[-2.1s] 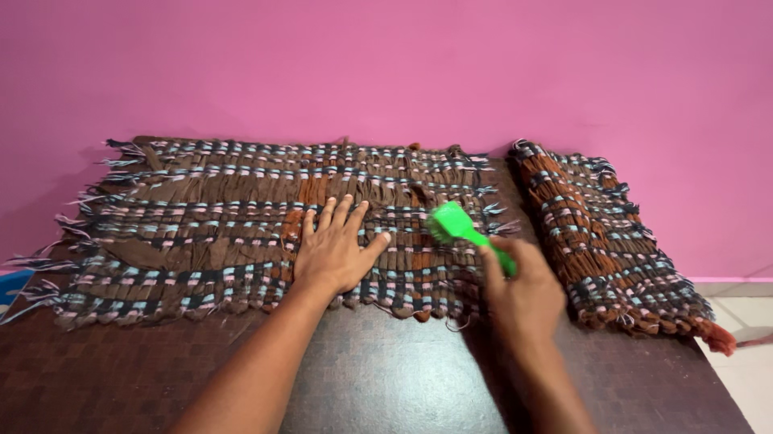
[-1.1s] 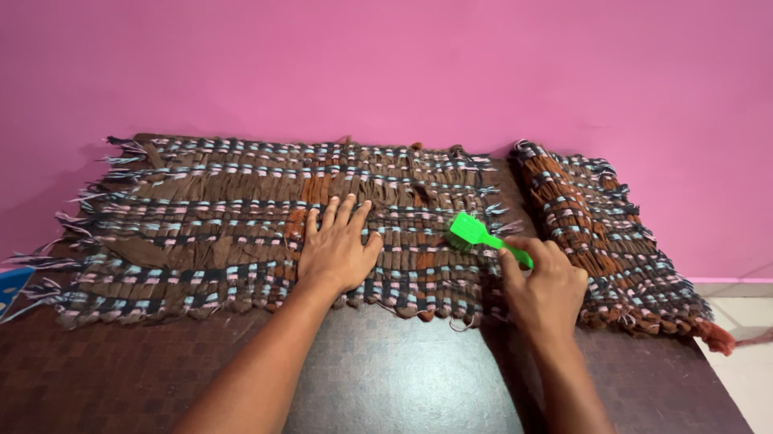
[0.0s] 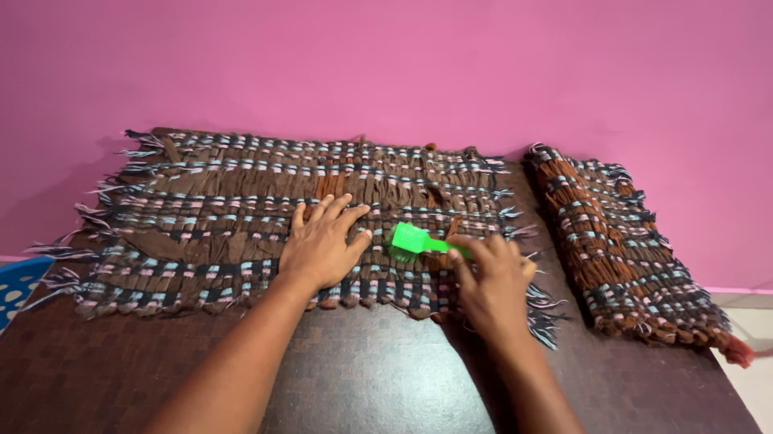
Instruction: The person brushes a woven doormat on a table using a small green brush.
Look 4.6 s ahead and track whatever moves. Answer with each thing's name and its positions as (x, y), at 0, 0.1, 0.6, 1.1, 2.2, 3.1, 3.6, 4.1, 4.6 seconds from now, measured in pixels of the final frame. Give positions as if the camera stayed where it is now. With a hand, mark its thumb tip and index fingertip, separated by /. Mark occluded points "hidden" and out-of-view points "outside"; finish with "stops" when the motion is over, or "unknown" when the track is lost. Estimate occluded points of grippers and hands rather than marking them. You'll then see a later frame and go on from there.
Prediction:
small green brush: (429, 245) (435, 243) (426, 245) (450, 234) (467, 235) (416, 241) (422, 235) (446, 230) (412, 237)
left hand: (369, 236)/(363, 207) (368, 236)/(362, 208) (368, 237)/(362, 209) (367, 236)/(361, 210) (367, 237)/(361, 210) (366, 236)/(361, 209) (367, 235)/(361, 207) (366, 232)/(357, 202) (335, 234)/(320, 200)
right hand: (450, 257)/(451, 244) (455, 254)/(455, 244) (452, 260)/(450, 243) (474, 250)/(473, 237) (499, 249)/(493, 233) (448, 259)/(437, 239) (452, 255)/(445, 235) (477, 248)/(473, 233) (447, 249)/(437, 232)

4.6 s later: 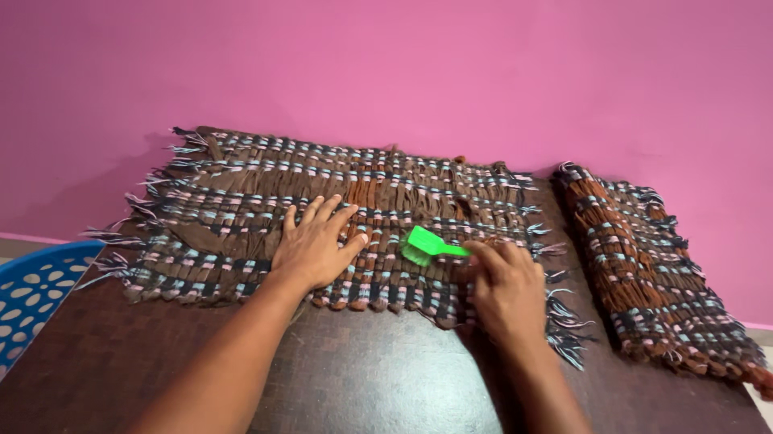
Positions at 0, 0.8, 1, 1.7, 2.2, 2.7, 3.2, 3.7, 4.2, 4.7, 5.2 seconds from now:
small green brush: (442, 248) (466, 242) (434, 241) (430, 244) (455, 236) (449, 241) (445, 245) (439, 246) (412, 248) stops
right hand: (477, 263)/(467, 245) (494, 261)/(492, 245) (462, 262)/(461, 244) (461, 265)/(459, 249) (480, 256)/(480, 241) (475, 261)/(474, 245) (471, 261)/(470, 244) (460, 262)/(459, 246) (436, 264)/(435, 246) stops

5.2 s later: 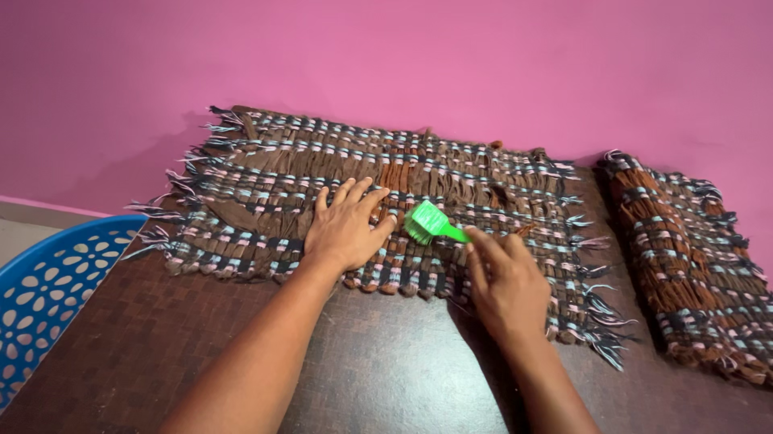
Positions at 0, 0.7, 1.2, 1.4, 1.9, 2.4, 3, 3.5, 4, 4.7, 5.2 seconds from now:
small green brush: (444, 229) (432, 231) (429, 227) (428, 230) (419, 232) (457, 222) (454, 196) (406, 209) (355, 209) (346, 199) (339, 208)
left hand: (393, 221)/(384, 190) (373, 213)/(375, 184) (372, 213)/(369, 190) (372, 213)/(369, 189) (371, 213)/(370, 191) (370, 214)/(368, 189) (397, 210)/(388, 207) (394, 211)/(392, 217) (352, 205)/(337, 209) (341, 196)/(327, 198) (336, 207)/(325, 209)
right hand: (472, 250)/(470, 233) (458, 253)/(454, 231) (454, 244)/(455, 229) (450, 242)/(453, 229) (444, 245)/(444, 230) (478, 239)/(482, 227) (469, 241)/(466, 218) (450, 238)/(460, 213) stops

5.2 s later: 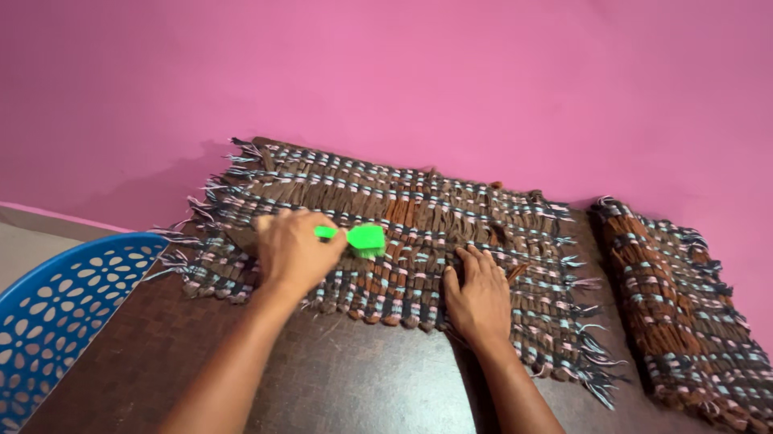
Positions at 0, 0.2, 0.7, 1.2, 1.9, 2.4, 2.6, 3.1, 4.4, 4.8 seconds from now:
small green brush: (347, 235) (352, 228) (346, 233) (377, 249) (356, 246) (384, 244) (353, 232) (360, 230) (333, 238) (344, 239)
left hand: (344, 233)/(334, 235) (348, 226)/(338, 230) (343, 230)/(331, 233) (376, 246)/(359, 250) (353, 244)/(336, 247) (381, 242)/(367, 245) (352, 230)/(337, 230) (357, 230)/(341, 235) (331, 237)/(312, 238) (342, 240)/(324, 245)

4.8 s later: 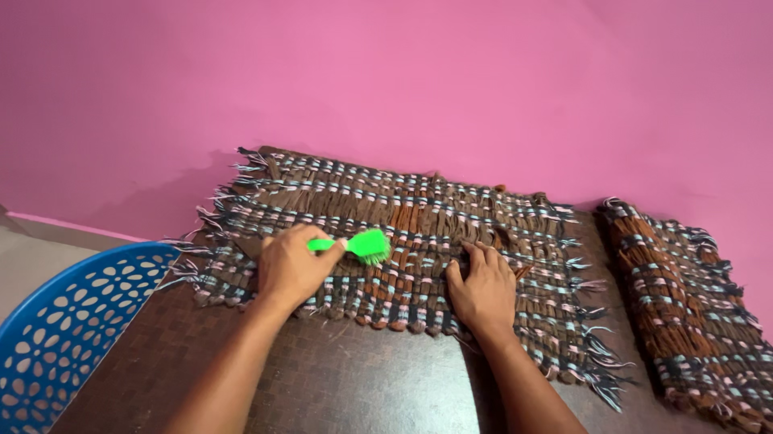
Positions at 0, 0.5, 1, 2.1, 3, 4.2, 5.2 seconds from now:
small green brush: (347, 245) (308, 233) (290, 233) (322, 244) (280, 233) (328, 238) (294, 224)
left hand: (344, 246)/(327, 251) (304, 231)/(288, 235) (289, 230)/(271, 231) (319, 245)/(306, 247) (276, 234)/(264, 235) (326, 243)/(310, 246) (294, 225)/(275, 225)

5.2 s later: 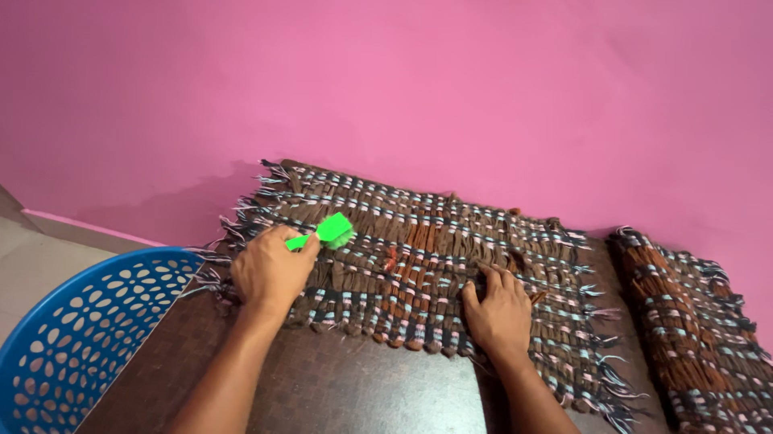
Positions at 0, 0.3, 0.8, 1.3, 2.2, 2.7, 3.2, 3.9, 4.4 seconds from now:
small green brush: (316, 235) (351, 253) (323, 243) (297, 243) (299, 245) (252, 233) (253, 234) (250, 230) (254, 240)
left hand: (316, 237)/(297, 236) (349, 254)/(332, 254) (320, 246)/(305, 250) (295, 244)/(278, 246) (295, 246)/(278, 251) (249, 235)/(230, 239) (251, 236)/(234, 240) (249, 229)/(230, 227) (253, 242)/(238, 245)
right hand: (470, 283)/(486, 265) (470, 282)/(485, 263) (470, 283)/(487, 265) (463, 280)/(479, 260) (393, 270)/(410, 245) stops

